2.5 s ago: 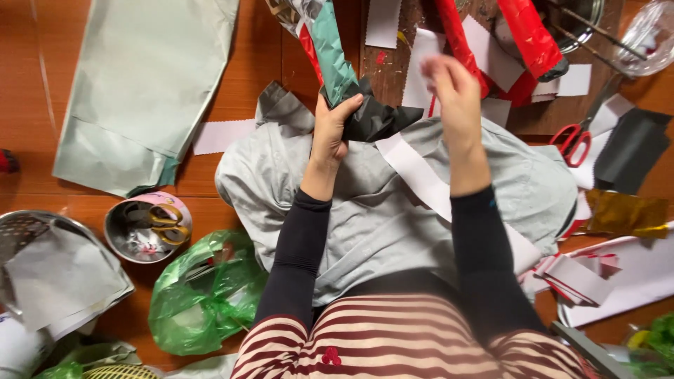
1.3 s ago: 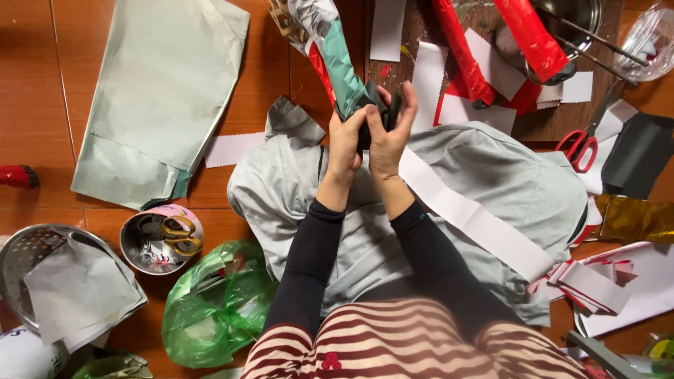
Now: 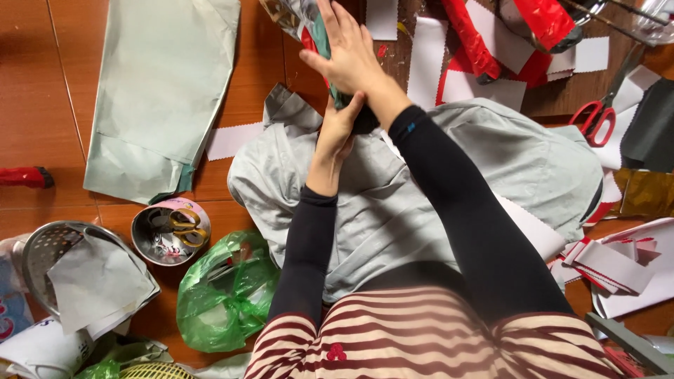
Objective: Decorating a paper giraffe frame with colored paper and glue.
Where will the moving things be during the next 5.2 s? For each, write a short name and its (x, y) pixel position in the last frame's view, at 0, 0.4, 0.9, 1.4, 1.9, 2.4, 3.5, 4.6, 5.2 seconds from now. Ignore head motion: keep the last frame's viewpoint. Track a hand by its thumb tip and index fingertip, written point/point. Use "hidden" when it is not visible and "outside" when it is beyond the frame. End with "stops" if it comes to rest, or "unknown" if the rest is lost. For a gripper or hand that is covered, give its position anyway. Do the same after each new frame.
paper-covered bamboo giraffe frame: (311, 21) (329, 39) outside outside outside outside (327, 19) (341, 31) (338, 36)
black paper piece: (363, 118) (359, 114) (337, 116) (334, 113) (345, 110) (355, 112) (350, 125) (368, 125) (370, 124)
long red and white paper strip: (523, 226) (443, 177) (475, 147) (651, 91) (551, 34) (547, 42) (395, 83) (402, 81) (403, 79)
left hand: (358, 95)/(350, 77) (364, 92)/(362, 92) (337, 93)/(343, 100) (335, 98)/(340, 79) (346, 93)/(350, 88) (362, 93)/(355, 75) (320, 93)/(332, 88) (341, 102)/(336, 100) (348, 100)/(342, 87)
right hand: (305, 55)/outside (410, 124)/(420, 104) (455, 114)/(462, 98) outside outside (517, 12)/outside (364, 115)/(338, 105) (394, 90)/(396, 80) (392, 90)/(397, 90)

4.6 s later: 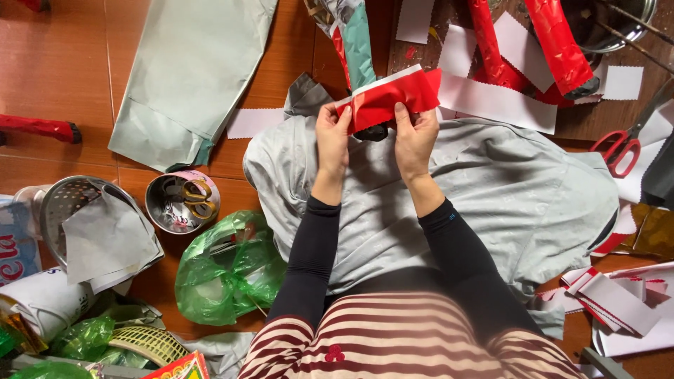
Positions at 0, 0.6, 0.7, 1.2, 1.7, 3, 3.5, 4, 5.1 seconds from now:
paper-covered bamboo giraffe frame: (355, 37) (351, 41) (351, 38) (344, 35) (347, 38) (351, 23) (344, 11) (335, 9) (338, 14)
black paper piece: (371, 133) (373, 132) (371, 132) (372, 131) hidden (369, 136) (367, 143) hidden (371, 147)
long red and white paper strip: (405, 95) (408, 93) (407, 93) (403, 90) (419, 80) (363, 105) (295, 99) (442, 60) (349, 103)
left hand: (348, 106)/(343, 103) (354, 105)/(350, 91) (354, 100)/(359, 88) (376, 107)/(364, 90) (352, 106)/(364, 92) (308, 115)/(312, 123) (278, 86)/(280, 74) (425, 92)/(396, 49) (382, 121)/(348, 84)
right hand: (399, 102)/(403, 92) (398, 101)/(404, 101) (398, 101)/(405, 105) (400, 105)/(406, 106) (361, 101)/(386, 69) (353, 96)/(351, 79) (349, 108)/(362, 74) (397, 90)/(389, 80) (349, 80)/(346, 92)

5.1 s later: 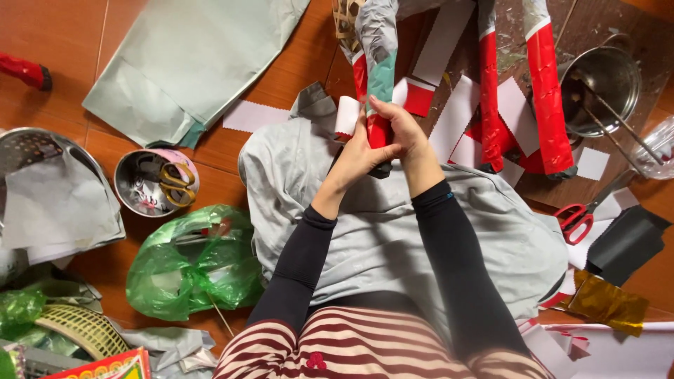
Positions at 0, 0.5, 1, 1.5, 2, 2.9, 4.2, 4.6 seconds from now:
paper-covered bamboo giraffe frame: (381, 32) outside outside outside outside outside outside outside
black paper piece: (380, 169) (378, 172) (377, 160) (382, 160) (391, 160) (375, 164) (384, 159) (384, 162)
long red and white paper strip: (369, 121) (330, 77) (429, 92) (430, 91) (458, 95) (326, 43) (374, 75) (365, 20)
left hand: (399, 148)/(373, 102) (327, 58)/(284, 36) (393, 103)/(368, 67) (397, 109)/(384, 85) (405, 111)/(377, 81) (337, 41)/(291, 6) (403, 97)/(362, 53) (369, 19)/outside
right hand: (374, 98)/(367, 108) (370, 108)/(386, 82) (401, 93)/(400, 87) (478, 75)/(483, 72) (523, 107)/(547, 91) (365, 86)/(393, 53) (389, 26)/(365, 41) (404, 32)/(385, 32)

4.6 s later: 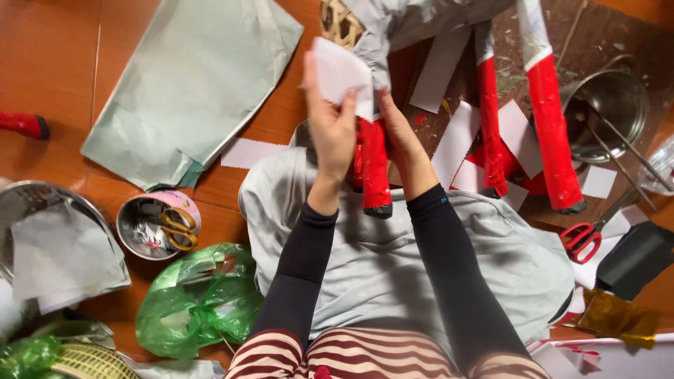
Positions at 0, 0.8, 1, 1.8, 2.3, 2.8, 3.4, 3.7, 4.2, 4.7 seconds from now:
paper-covered bamboo giraffe frame: (421, 21) (439, 6) (428, 5) (410, 9) (409, 11) (397, 3) (397, 7) (398, 15) (409, 2) outside
black paper piece: (378, 211) (369, 204) (368, 203) (363, 203) (362, 206) (363, 203) (361, 201) (360, 209) (369, 201) (384, 193)
long red and white paper strip: (348, 84) (359, 84) (356, 77) (345, 82) (345, 77) (339, 76) (341, 74) (348, 85) (372, 103) (386, 80)
pair of glue brushes: (621, 153) (606, 131) (602, 129) (585, 146) (406, 118) (376, 90) (582, 84) (592, 140) (588, 144) (588, 144)
left hand: (351, 89)/(307, 58) (348, 68)/(354, 44) (343, 66)/(350, 50) (327, 64)/(337, 48) (337, 75)/(337, 48) (338, 89)/(327, 46) (339, 85)/(340, 58) (347, 77)/(358, 79) (361, 73)/(384, 74) (365, 89)/(357, 72)
right hand: (386, 90)/(368, 87) (592, 148)/(610, 129) (599, 138)/(616, 121) (593, 175)/(577, 168) (429, 165)/(422, 138) (410, 130)/(395, 106) (559, 158)/(567, 136) (604, 160)/(613, 142) (383, 87)/(378, 84) (399, 72)/(399, 66)

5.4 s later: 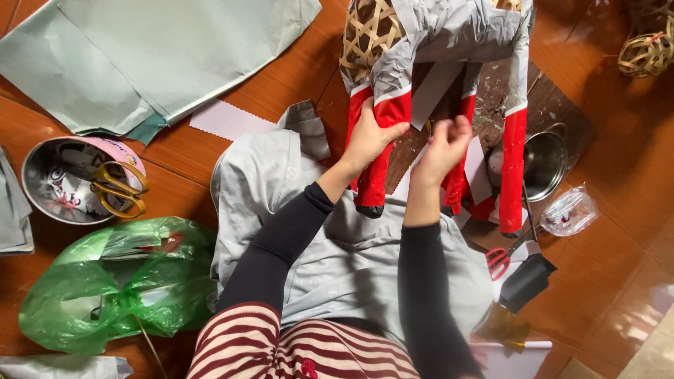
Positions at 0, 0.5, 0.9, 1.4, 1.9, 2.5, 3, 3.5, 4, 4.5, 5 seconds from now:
paper-covered bamboo giraffe frame: (442, 37) (432, 43) (435, 41) (445, 36) (457, 30) (460, 33) (456, 34) (448, 35) (525, 108) (448, 16) outside
black paper piece: (370, 211) (378, 211) (384, 211) (378, 214) (373, 213) (372, 215) (370, 219) (367, 208) (497, 232) (411, 237) (411, 213)
long red and white paper strip: (390, 118) (383, 154) (389, 144) (387, 140) (385, 136) (382, 143) (380, 144) (379, 139) (531, 147) (461, 153) (429, 122)
left hand: (407, 124)/(388, 100) (404, 126)/(374, 84) (407, 134)/(370, 84) (365, 86)/(372, 76) (369, 82)/(377, 77) (371, 86)/(377, 79) (371, 88)/(375, 82) (361, 89)/(376, 84) (335, 128)/(348, 115) (349, 202)/(327, 125) (334, 179)/(308, 109)
right hand: (441, 122)/(451, 113) (386, 69)/(397, 86) (394, 67)/(387, 74) (398, 71)/(386, 71) (397, 68)/(384, 72) (397, 71)/(389, 69) (394, 74)/(386, 72) (388, 115)/(384, 103) (556, 170)/(529, 129) (425, 194)/(455, 128) (421, 160)/(423, 101)

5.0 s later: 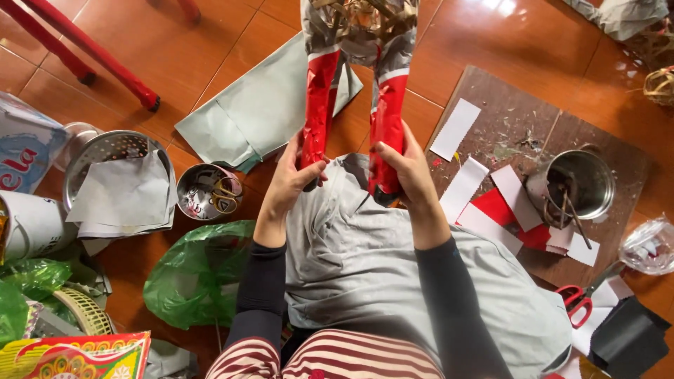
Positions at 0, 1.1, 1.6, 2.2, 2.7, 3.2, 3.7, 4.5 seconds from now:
paper-covered bamboo giraffe frame: (360, 42) (369, 27) (373, 31) (357, 82) (358, 61) stops
black paper piece: (385, 196) (393, 188) (393, 184) (383, 192) (377, 181) stops
large pale green paper sheet: (263, 107) (263, 107) (263, 107) (263, 107) (247, 89) (223, 84) (237, 83) (237, 83)
left hand: (323, 163)/(310, 126) (345, 61)/outside (356, 65)/outside (310, 155)/(283, 111) (261, 131)/(260, 125) (254, 110)/(239, 103) (369, 243)/(373, 234) (398, 246)/(403, 234)
right hand: (379, 146)/(385, 116) (380, 66)/(433, 1) (383, 63)/(446, 4) (382, 170)/(396, 135) (443, 208)/(435, 198) (426, 230)/(423, 221) (421, 234)/(424, 227) (433, 240)/(435, 237)

